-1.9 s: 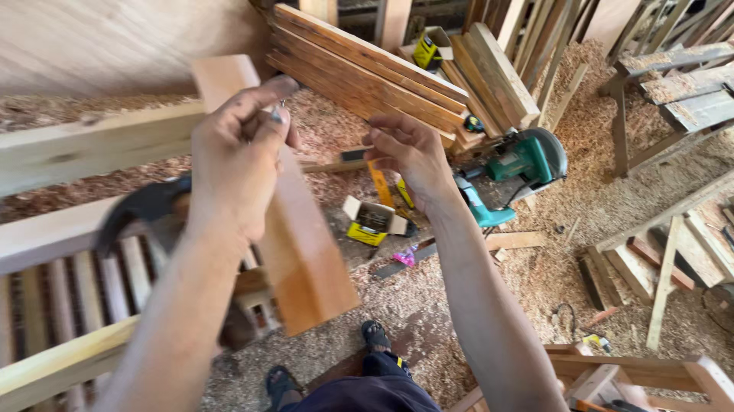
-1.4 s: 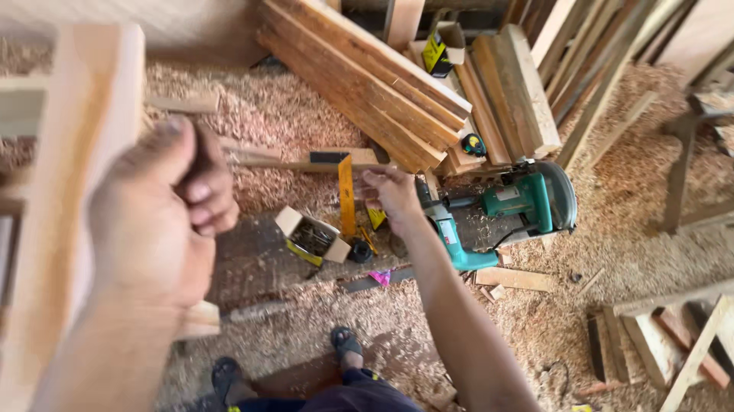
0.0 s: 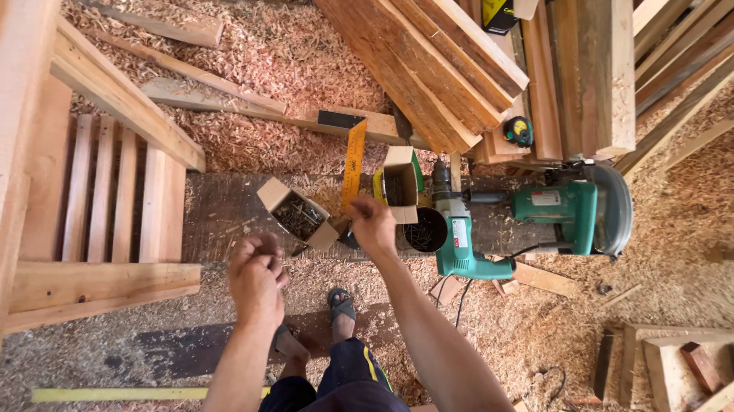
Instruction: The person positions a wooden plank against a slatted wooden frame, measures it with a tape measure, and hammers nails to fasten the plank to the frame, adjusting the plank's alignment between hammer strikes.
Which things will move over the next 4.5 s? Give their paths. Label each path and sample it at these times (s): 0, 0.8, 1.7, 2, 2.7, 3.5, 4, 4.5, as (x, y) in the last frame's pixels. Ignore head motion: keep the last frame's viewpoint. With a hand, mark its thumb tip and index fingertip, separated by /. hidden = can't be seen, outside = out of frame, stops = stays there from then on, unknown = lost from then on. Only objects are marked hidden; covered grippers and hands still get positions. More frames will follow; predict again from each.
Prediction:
yellow and black tape measure: (350, 236) (285, 200) outside outside outside (60, 90) outside (11, 107)
left hand: (268, 255)/(273, 242) (223, 181)/(228, 191) outside outside outside outside outside outside
right hand: (354, 211)/(351, 203) (273, 236)/(289, 174) outside outside (183, 53)/(204, 46) (224, 96)/(233, 95) (37, 120)/(73, 115) outside

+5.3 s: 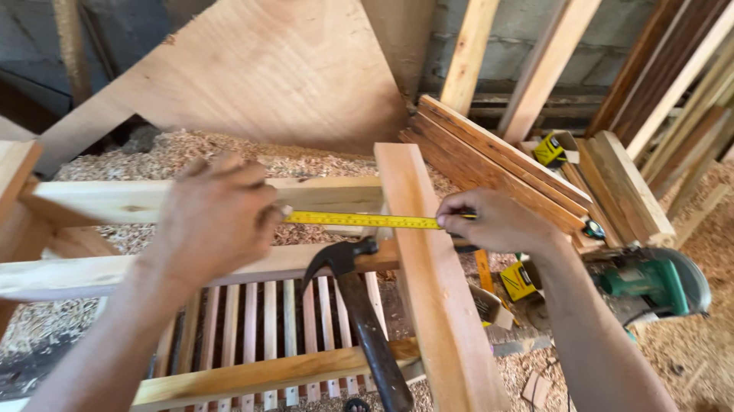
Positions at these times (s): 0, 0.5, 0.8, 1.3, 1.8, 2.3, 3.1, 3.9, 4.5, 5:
yellow and black tape measure: (461, 219) (438, 242) (425, 236) (372, 226) (339, 286) (310, 297) (327, 315) (311, 270) (291, 255) (294, 261)
claw hammer with dark handle: (365, 318) (365, 318) (370, 326) (364, 326) (197, 346) stops
left hand: (288, 212)/(267, 207) (346, 185)/(354, 202) (366, 276)/(322, 247) (317, 273)/(311, 256) (186, 281)/(182, 251) (243, 161)/(254, 166) (317, 280)/(319, 288) (266, 278)/(261, 253) (273, 266)/(280, 251) (281, 269)/(288, 253)
right hand: (436, 222)/(435, 220) (424, 225)/(415, 223) (412, 200)/(399, 216) (361, 188)/(341, 195) (317, 306)/(332, 238) (285, 310)/(292, 252) (353, 285)/(354, 259) (291, 306)/(293, 258) (275, 275)/(279, 238) (275, 289)/(279, 233)

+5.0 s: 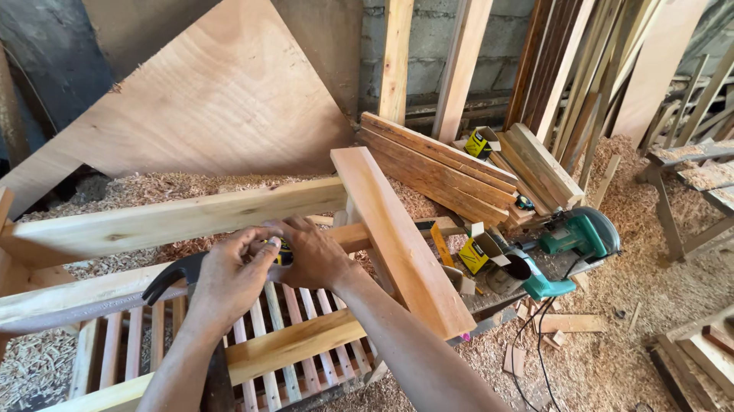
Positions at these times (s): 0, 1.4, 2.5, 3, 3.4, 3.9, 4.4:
left hand: (275, 247)/(277, 236) (384, 224)/(367, 224) (381, 224)/(366, 223) (377, 226)/(360, 213) (381, 227)/(375, 208) (389, 229)/(373, 209) (390, 229)/(373, 208)
right hand: (269, 274)/(264, 225) (407, 226)/(406, 227) (406, 226)/(401, 223) (403, 228)/(405, 220) stops

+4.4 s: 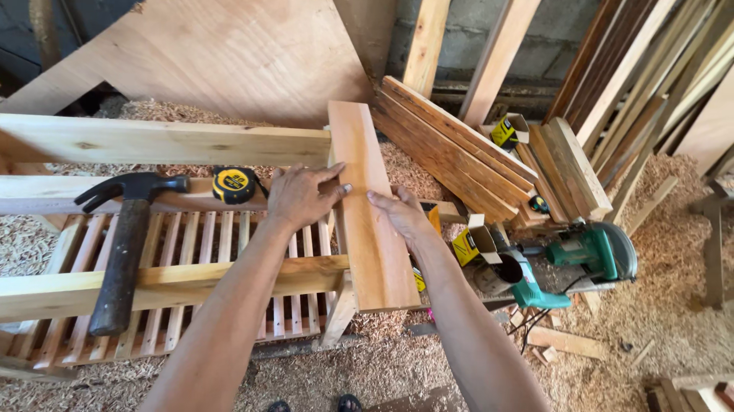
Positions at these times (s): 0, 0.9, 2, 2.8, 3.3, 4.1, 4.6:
left hand: (351, 191)/(343, 166) (352, 193)/(343, 170) (351, 192)/(344, 168) (350, 194)/(342, 169) (318, 178)/(320, 155) (347, 178)/(332, 158) (345, 178)/(334, 163)
right hand: (370, 195)/(378, 190) (367, 194)/(379, 187) (369, 196)/(376, 188) (362, 209)/(364, 178) (350, 218)/(348, 185) (352, 212)/(384, 170) (355, 213)/(386, 172)

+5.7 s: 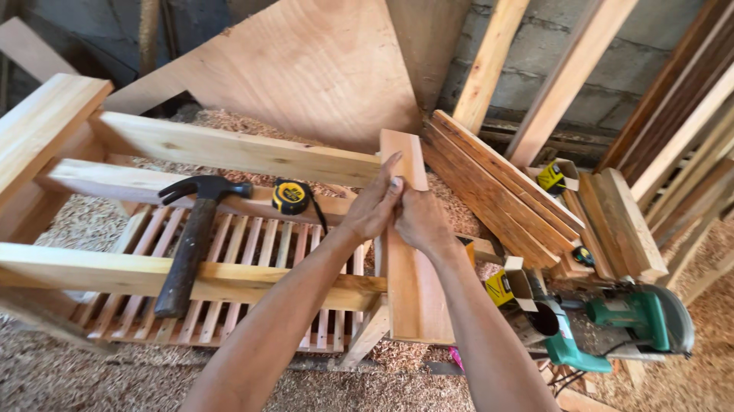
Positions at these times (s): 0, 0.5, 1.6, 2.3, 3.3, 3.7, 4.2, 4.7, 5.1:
left hand: (402, 181)/(397, 150) (389, 181)/(380, 160) (386, 201)/(378, 201) (388, 204)/(379, 202) (388, 204)/(380, 203) (388, 205)/(379, 202) (381, 200)/(376, 200) (384, 188)/(387, 178) (391, 207)/(388, 190)
right hand: (399, 199)/(396, 185) (401, 211)/(399, 195) (404, 219)/(409, 217) stops

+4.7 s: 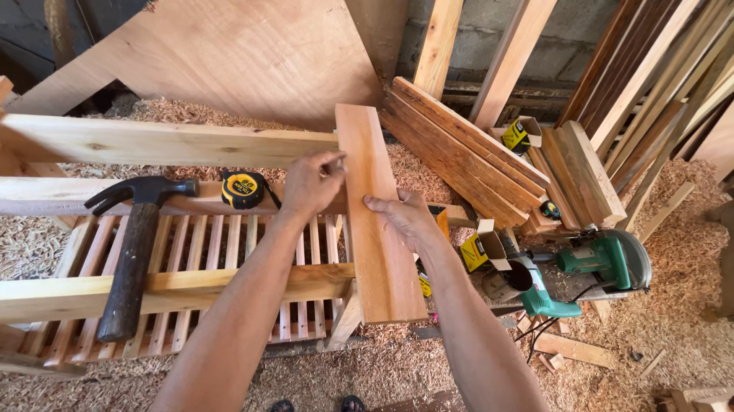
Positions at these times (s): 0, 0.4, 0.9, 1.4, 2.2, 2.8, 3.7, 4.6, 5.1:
left hand: (343, 168)/(346, 157) (354, 188)/(350, 169) (354, 187)/(351, 169) (346, 171)/(342, 178) (362, 158)/(362, 162) (347, 148)/(354, 163) (336, 169)/(336, 162) (354, 183)/(358, 181) (353, 183)/(351, 183)
right hand: (366, 199)/(372, 198) (367, 200)/(372, 196) (362, 199)/(383, 163) (367, 200)/(355, 178) (369, 166)/(368, 161) (350, 164)/(351, 142) (342, 159)/(345, 155) (372, 172)/(364, 150) (91, 226)/(104, 215)

